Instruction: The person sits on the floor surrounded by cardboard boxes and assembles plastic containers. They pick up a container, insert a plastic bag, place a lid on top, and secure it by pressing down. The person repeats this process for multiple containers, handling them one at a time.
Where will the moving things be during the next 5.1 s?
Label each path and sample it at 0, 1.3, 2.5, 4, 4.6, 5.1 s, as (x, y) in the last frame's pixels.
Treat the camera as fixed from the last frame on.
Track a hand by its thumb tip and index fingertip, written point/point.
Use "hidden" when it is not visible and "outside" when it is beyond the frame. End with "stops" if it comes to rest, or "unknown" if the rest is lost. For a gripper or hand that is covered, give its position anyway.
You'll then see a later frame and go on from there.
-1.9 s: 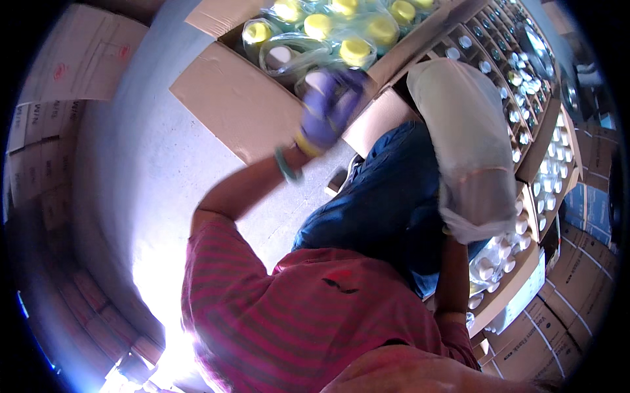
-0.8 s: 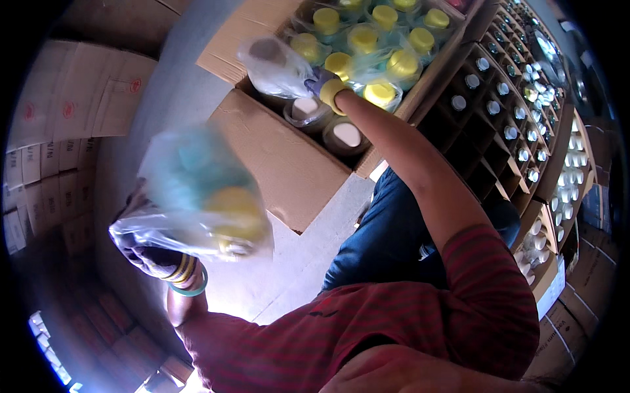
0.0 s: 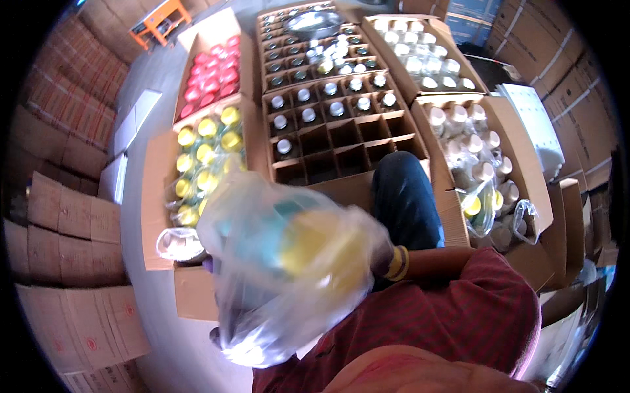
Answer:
teal plastic flask body: (268, 231) (366, 211) (376, 255) (382, 239) (387, 228) (385, 235)
clear plastic bag: (285, 270) hidden (367, 172) (428, 267) stops
yellow screw-on base with black center: hidden hidden (344, 213) (364, 194) (366, 182) (366, 184)
yellow cup cap: (320, 251) (398, 187) hidden hidden hidden hidden
left hand: (227, 298)/(205, 287) (374, 245)/(332, 214) (304, 178)/(322, 157) (309, 199)/(321, 177) (262, 217)/(228, 171) (282, 175)/(288, 152)
right hand: (351, 240)/(333, 222) (465, 191)/(449, 149) (383, 219)/(372, 207) (407, 176)/(375, 167) (428, 116)/(397, 98) (409, 131)/(391, 97)

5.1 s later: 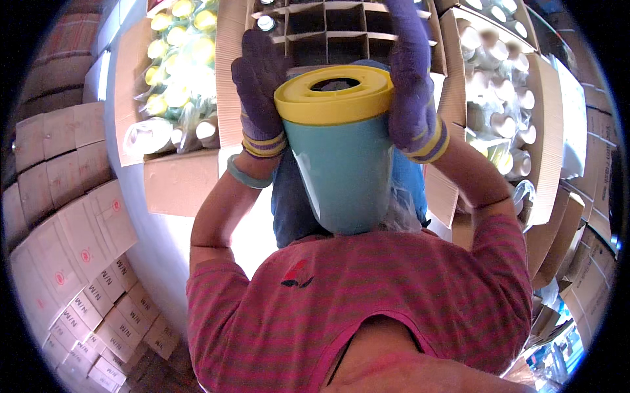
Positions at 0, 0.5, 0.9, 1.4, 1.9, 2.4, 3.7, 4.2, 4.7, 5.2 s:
teal plastic flask body: (343, 172) (343, 175) (343, 175) (344, 185) (350, 165) (350, 165) (350, 165) (350, 165) (341, 172) (334, 162)
yellow screw-on base with black center: (335, 92) (333, 95) (333, 95) (310, 108) (335, 93) (335, 93) (367, 31) (368, 24) stops
silvery glass flask liner: (266, 24) (266, 24) (266, 24) (266, 24) (266, 24) (266, 24) (267, 31) (262, 1) (315, 47) (313, 103)
left hand: (226, 65)/(247, 34) (160, 109)/(175, 55) (161, 199)/(106, 86) (288, 104)/(295, 70) (304, 159)/(289, 98) (315, 159)/(300, 92) (277, 37)/(263, 17) (260, 7)/outside (265, 106)/(246, 35) (298, 139)/(273, 75)
right hand: (421, 36)/outside (465, 26)/outside (471, 5)/outside (331, 146)/(309, 104) (402, 58)/(385, 40) (388, 60)/(375, 35) (378, 20)/(394, 19) (344, 22)/(335, 11) (362, 69)/outside (331, 121)/(327, 77)

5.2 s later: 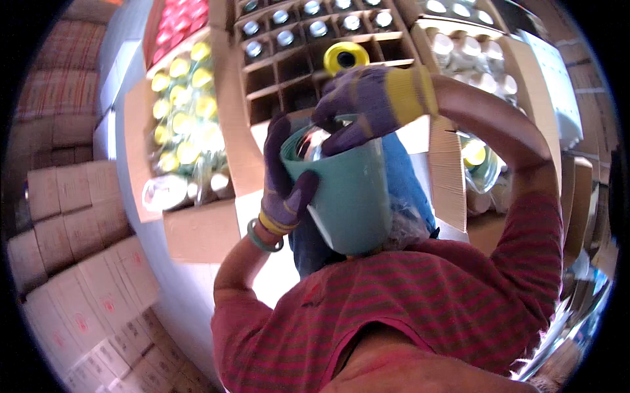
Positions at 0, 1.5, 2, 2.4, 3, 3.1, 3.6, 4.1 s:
teal plastic flask body: (345, 192) (402, 216) (398, 217) (389, 220) (363, 200) (365, 198) (360, 196) (360, 196)
yellow screw-on base with black center: (346, 58) (346, 58) (346, 58) (346, 58) (346, 58) (348, 64) (328, 47) (370, 69)
silvery glass flask liner: (317, 143) (398, 185) (394, 189) (380, 177) (359, 152) (360, 149) (356, 143) (356, 143)
left hand: (309, 177)/(278, 124) (413, 227)/(409, 185) (412, 231)/(404, 189) (393, 220)/(377, 180) (353, 205)/(320, 169) (355, 203)/(324, 166) (325, 73)/(312, 42) (337, 68)/(320, 22)
right hand: (334, 156)/(324, 118) (413, 159)/(388, 154) (423, 171)/(400, 167) (403, 147)/(380, 145) (365, 65)/(366, 78) (356, 68)/(357, 80) (343, 83)/(345, 38) (352, 18)/outside

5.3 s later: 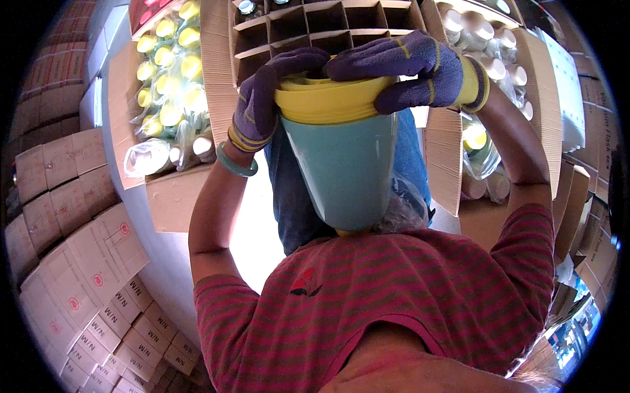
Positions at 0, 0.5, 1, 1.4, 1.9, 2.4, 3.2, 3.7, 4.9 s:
teal plastic flask body: (345, 172) (352, 179) (337, 180) (337, 184) (326, 183) (304, 173) (283, 166) (247, 158) (205, 156)
yellow screw-on base with black center: (335, 92) (350, 94) (328, 80) (338, 71) (323, 86) (247, 141) (214, 156) (186, 149) hidden
yellow cup cap: (345, 232) hidden hidden hidden hidden (383, 206) (376, 199) (370, 194) (346, 190)
left hand: (265, 69)/(311, 59) (303, 90)/(326, 68) (267, 67)/(299, 55) (281, 60)/(319, 41) (270, 74)/(307, 69) (221, 186)/(218, 148) (214, 180)/(204, 167) (223, 186)/(206, 176) (196, 177)/(202, 162)
right hand: (380, 107)/(341, 74) (404, 76)/(360, 74) (395, 85)/(344, 72) (389, 53)/(337, 64) (367, 100)/(323, 73) (379, 221)/(374, 170) (364, 231)/(381, 156) (381, 204)/(373, 193) (352, 215)/(358, 156)

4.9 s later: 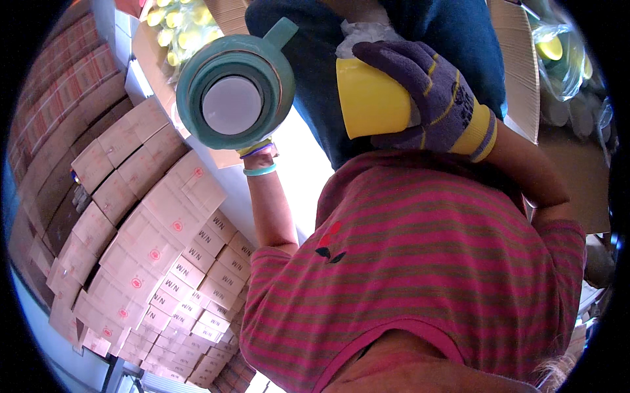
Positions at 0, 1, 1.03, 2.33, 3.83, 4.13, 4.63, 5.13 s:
teal plastic flask body: (236, 90) (295, 74) (299, 70) (423, 99) (412, 122) (417, 124) (406, 116) (396, 102)
yellow screw-on base with black center: hidden (198, 63) (202, 57) outside (340, 10) (345, 7) (327, 4) (323, 5)
yellow cup cap: (374, 97) (401, 110) (399, 115) hidden hidden hidden hidden hidden
two-pronged metal wrench: hidden hidden hidden hidden hidden outside hidden (98, 59)
left hand: (225, 113)/(230, 97) (198, 111)/(198, 90) (200, 102)/(200, 81) (455, 115)/(390, 64) (425, 140)/(370, 104) (434, 140)/(388, 104) (417, 133)/(365, 94) (410, 119)/(347, 77)
right hand: (384, 128)/(361, 48) (403, 138)/(399, 70) (409, 140)/(402, 73) outside outside outside outside unknown

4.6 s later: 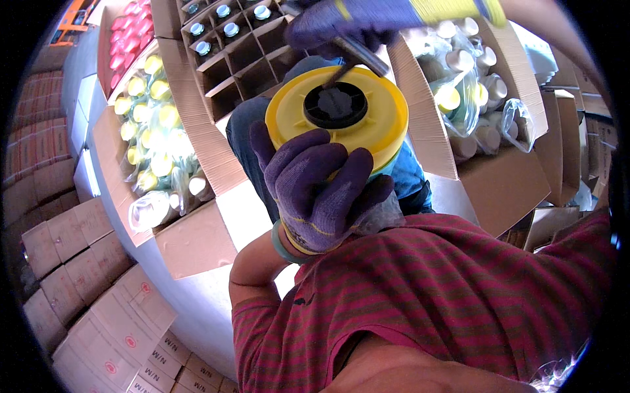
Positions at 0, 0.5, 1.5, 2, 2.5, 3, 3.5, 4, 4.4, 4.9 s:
teal plastic flask body: (382, 169) (374, 164) (315, 164) (306, 163) (309, 158) (318, 170) (313, 161) (313, 164) (304, 165) (318, 178)
yellow screw-on base with black center: (336, 112) (330, 113) (284, 95) (276, 101) (283, 94) (286, 106) (282, 97) (285, 99) (265, 105) (270, 107)
two-pronged metal wrench: (350, 53) (325, 96) hidden hidden hidden (407, 63) stops
left hand: (385, 182)/(367, 157) (377, 178)/(357, 150) (225, 103)/(237, 83) (227, 117)/(244, 94) (217, 137)/(228, 86) (239, 127)/(242, 101) (246, 106)/(241, 72) (233, 100)/(248, 73) (212, 91)/(233, 55) (218, 95)/(251, 67)
right hand: (304, 53)/(285, 36) (298, 40)/(264, 27) (343, 82)/(304, 38) (308, 81)/(272, 71) (325, 49)/(284, 47) (321, 66)/(287, 69) (311, 60)/(281, 66) (319, 63)/(292, 67) (330, 63)/(286, 75) (333, 92)/(283, 87)

